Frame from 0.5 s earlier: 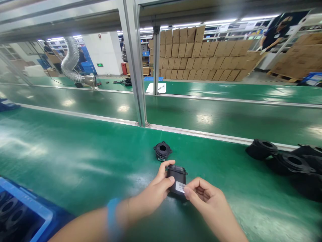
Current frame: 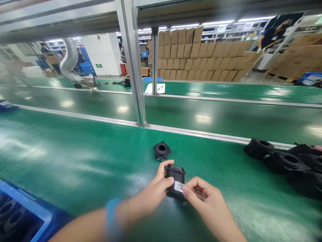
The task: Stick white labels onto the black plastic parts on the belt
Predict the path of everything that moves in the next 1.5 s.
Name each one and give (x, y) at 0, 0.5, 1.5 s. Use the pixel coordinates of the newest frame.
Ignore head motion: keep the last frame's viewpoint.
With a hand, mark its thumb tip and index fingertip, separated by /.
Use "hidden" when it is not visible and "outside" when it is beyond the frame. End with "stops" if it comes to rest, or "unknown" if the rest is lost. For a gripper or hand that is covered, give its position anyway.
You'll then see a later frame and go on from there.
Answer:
small white label: (179, 187) (179, 189) (169, 183)
left hand: (174, 177)/(173, 162) (178, 183)/(173, 163) (179, 184)/(173, 166)
right hand: (183, 185)/(186, 195) (182, 185)/(185, 195) (177, 193)/(179, 168)

